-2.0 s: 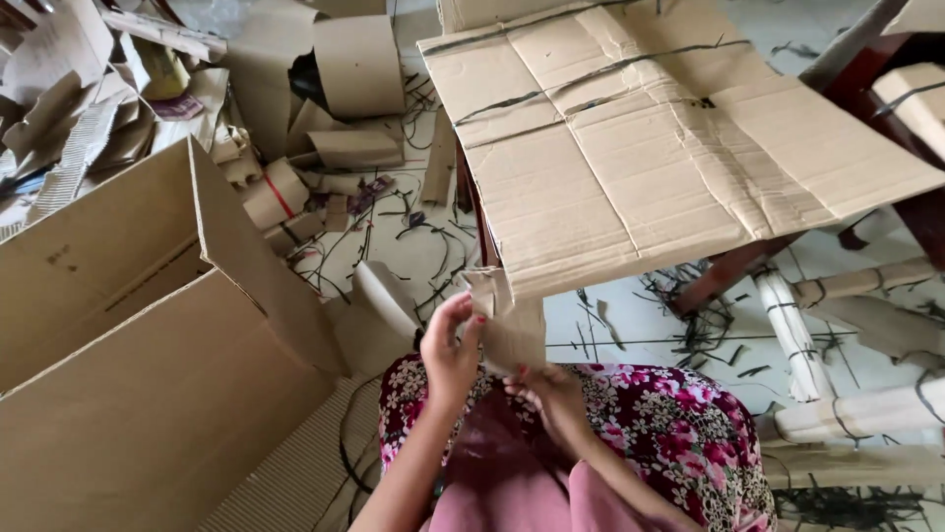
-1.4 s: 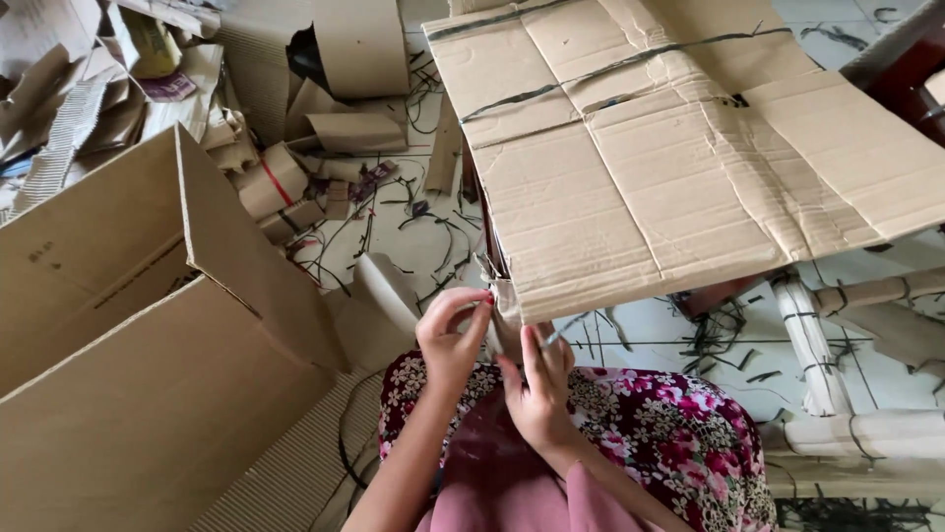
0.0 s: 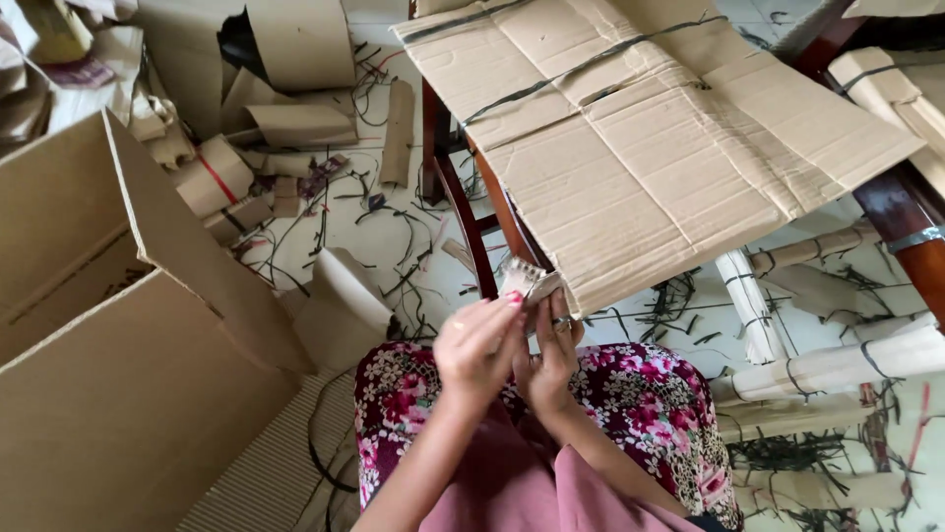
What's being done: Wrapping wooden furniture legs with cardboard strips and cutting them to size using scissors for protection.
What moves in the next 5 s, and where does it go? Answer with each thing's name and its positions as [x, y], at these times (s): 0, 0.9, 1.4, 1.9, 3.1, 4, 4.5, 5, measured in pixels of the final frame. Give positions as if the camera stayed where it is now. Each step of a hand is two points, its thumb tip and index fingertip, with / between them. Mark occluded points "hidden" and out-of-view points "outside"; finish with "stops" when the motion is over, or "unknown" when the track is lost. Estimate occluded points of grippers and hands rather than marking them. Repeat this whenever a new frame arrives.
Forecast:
small folded cardboard strip: [529, 290] [534, 308] [535, 304] [541, 304] [526, 293] [539, 285] [532, 301] [537, 303]
black tying string: [561, 324] [596, 333] [605, 314] [550, 270] [534, 291] [549, 303] [543, 281] [590, 301]
left hand: [513, 308]/[518, 302] [519, 296]/[515, 299] [526, 291]/[499, 273] [536, 297]/[511, 257] [527, 279]/[515, 292] [526, 285]/[538, 294] [529, 288]/[526, 292] [528, 291]/[532, 298]
right hand: [512, 318]/[540, 299] [605, 352]/[593, 339] [637, 320]/[634, 319] [602, 295]/[597, 285] [552, 286]/[553, 282] [556, 309]/[551, 301] [574, 271]/[553, 326] [592, 301]/[615, 312]

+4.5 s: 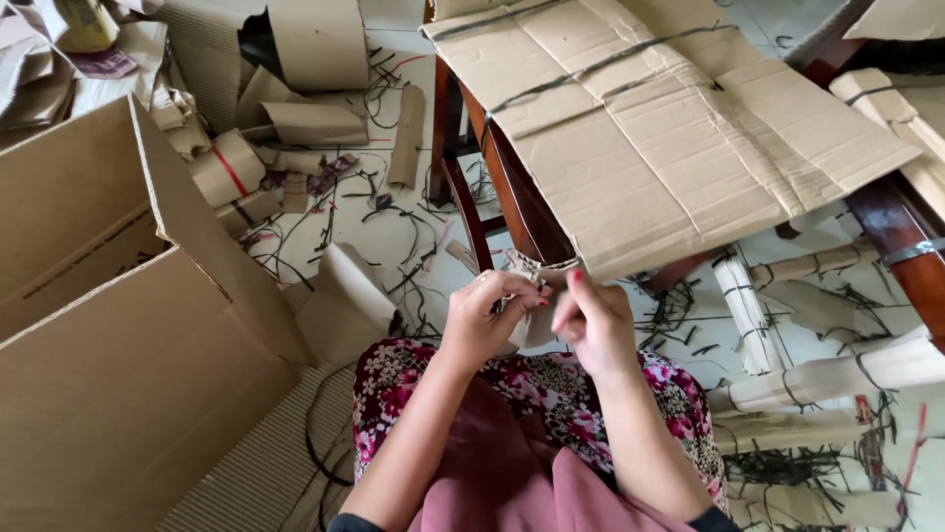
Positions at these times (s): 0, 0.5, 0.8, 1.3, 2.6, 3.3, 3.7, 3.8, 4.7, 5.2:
black tying string: [549, 285] [594, 306] [570, 285] [574, 307] [534, 326] [537, 324] [552, 326] [550, 323] [550, 308] [547, 300]
left hand: [537, 290]/[534, 293] [535, 293]/[539, 299] [535, 293]/[542, 303] [535, 297]/[544, 305] [539, 307]/[543, 298] [536, 310]/[540, 311] [539, 309]/[547, 319] [542, 306]/[548, 318] [546, 302]/[531, 290] [541, 302]/[542, 300]
right hand: [580, 277]/[556, 329] [596, 307]/[617, 318] [591, 268]/[611, 233] [599, 321]/[585, 304] [562, 310]/[557, 310] [573, 334]/[564, 344] [561, 331]/[561, 334] [553, 323]/[554, 327] [559, 310]/[565, 307] [561, 294]/[554, 286]

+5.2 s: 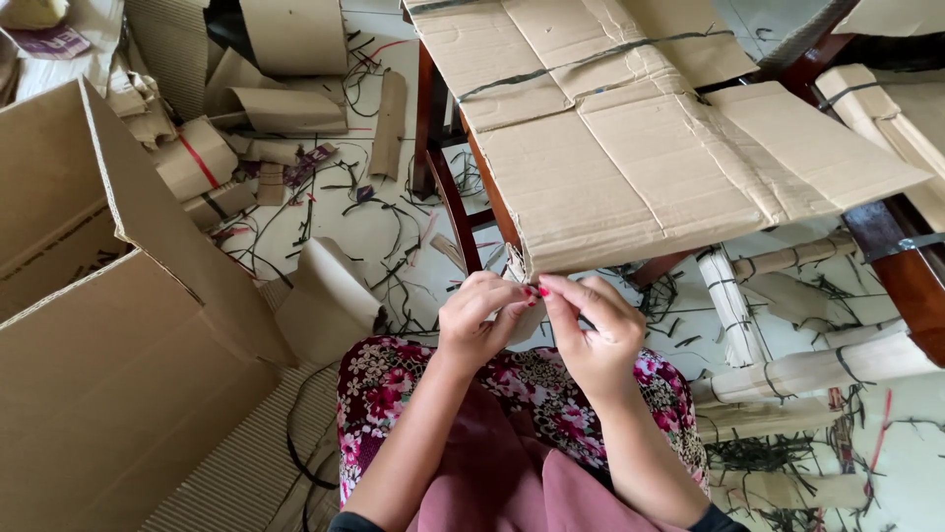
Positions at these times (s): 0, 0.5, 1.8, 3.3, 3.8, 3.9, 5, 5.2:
small folded cardboard strip: [520, 303] [517, 290] [511, 298] [519, 279] [510, 291] [510, 292] [516, 301] [516, 301]
left hand: [528, 291]/[528, 289] [530, 291]/[521, 282] [517, 301]/[495, 278] [526, 297]/[522, 292] [505, 300]/[509, 299] [504, 299]/[506, 298] [512, 293]/[509, 300] [502, 288]/[498, 299]
right hand: [547, 284]/[539, 276] [535, 299]/[539, 298] [530, 288]/[535, 284] [538, 288]/[535, 296] [536, 289]/[534, 296] [532, 288]/[531, 296] [550, 325]/[551, 340] [555, 319]/[551, 329]

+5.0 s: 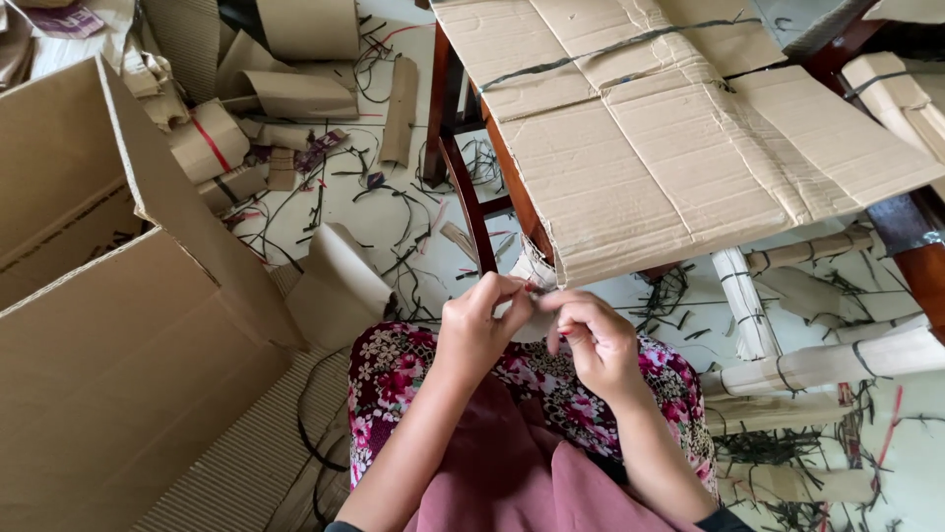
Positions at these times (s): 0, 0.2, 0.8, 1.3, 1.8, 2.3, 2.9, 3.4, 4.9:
left hand: [522, 287]/[519, 293] [512, 282]/[508, 293] [502, 283]/[497, 268] [534, 281]/[526, 278] [537, 279]/[518, 266] [535, 274]/[523, 268] [531, 273]/[520, 268] [527, 274]/[520, 273] [533, 284]/[539, 294]
right hand: [559, 319]/[559, 334] [564, 314]/[560, 323] [549, 294]/[542, 304] [546, 294]/[543, 302] [544, 293]/[541, 301] [544, 288]/[539, 297] [541, 287]/[538, 296] [541, 288]/[538, 298] [550, 305]/[547, 317]

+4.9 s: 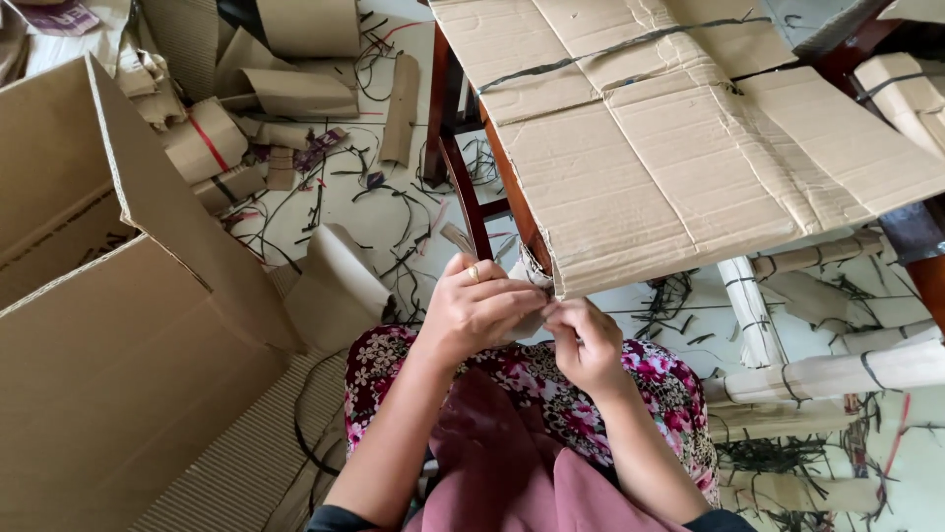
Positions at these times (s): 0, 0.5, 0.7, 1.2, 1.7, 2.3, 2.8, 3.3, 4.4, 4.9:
left hand: [534, 292]/[540, 301] [546, 300]/[542, 301] [542, 299]/[544, 299] [533, 297]/[534, 272] [532, 294]/[517, 273] [531, 290]/[510, 275] [525, 294]/[510, 292] [530, 301]/[532, 301] [491, 280]/[501, 289] [492, 278]/[501, 285]
right hand: [551, 310]/[549, 323] [540, 317]/[541, 322] [547, 307]/[553, 306] [548, 296]/[548, 304] [550, 295]/[555, 295] [553, 294]/[549, 294] [535, 297]/[534, 304] [537, 299]/[537, 303] [547, 303]/[548, 307] [556, 303]/[562, 312]

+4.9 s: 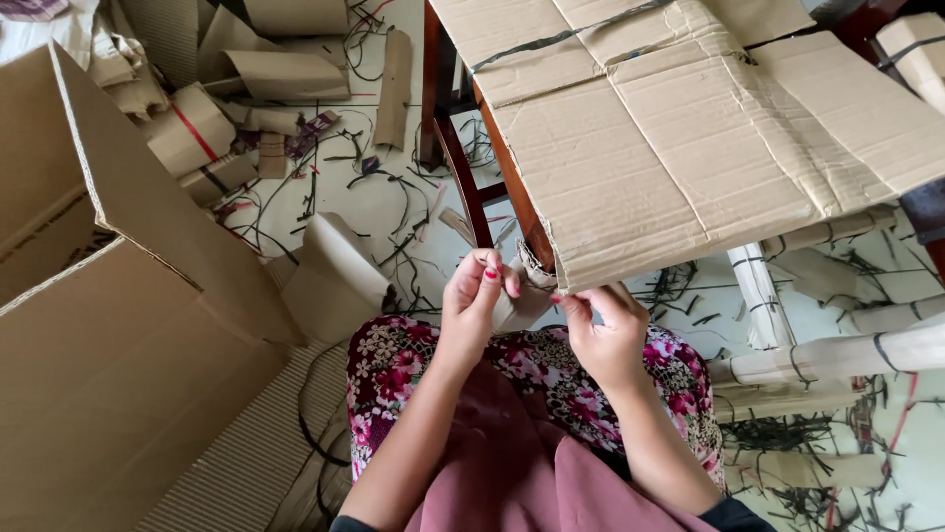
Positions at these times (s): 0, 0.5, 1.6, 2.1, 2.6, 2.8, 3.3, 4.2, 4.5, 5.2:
black tying string: [537, 287] [514, 292] hidden [509, 287] [505, 286] [507, 286] [506, 285] [511, 291] [513, 285] [528, 274]
black-handled scissors: hidden hidden [570, 320] [593, 386] [567, 353] [577, 359] [562, 347] [575, 369] [554, 339] [582, 365]
left hand: [490, 264]/[500, 270] [509, 367]/[476, 332] [543, 372]/[545, 360] [504, 299]/[499, 293] [497, 289]/[495, 298] [498, 289]/[498, 298] [499, 289]/[498, 300] [501, 302]/[499, 302] [506, 291]/[504, 301] [466, 299]/[451, 274]
right hand: [557, 288]/[563, 297] [542, 361]/[542, 349] [570, 333]/[579, 321] [608, 432]/[587, 400] [596, 400]/[548, 355] [602, 402]/[577, 380] [581, 373]/[567, 368] [594, 404]/[577, 397] [606, 388]/[550, 369] [601, 387]/[608, 379]

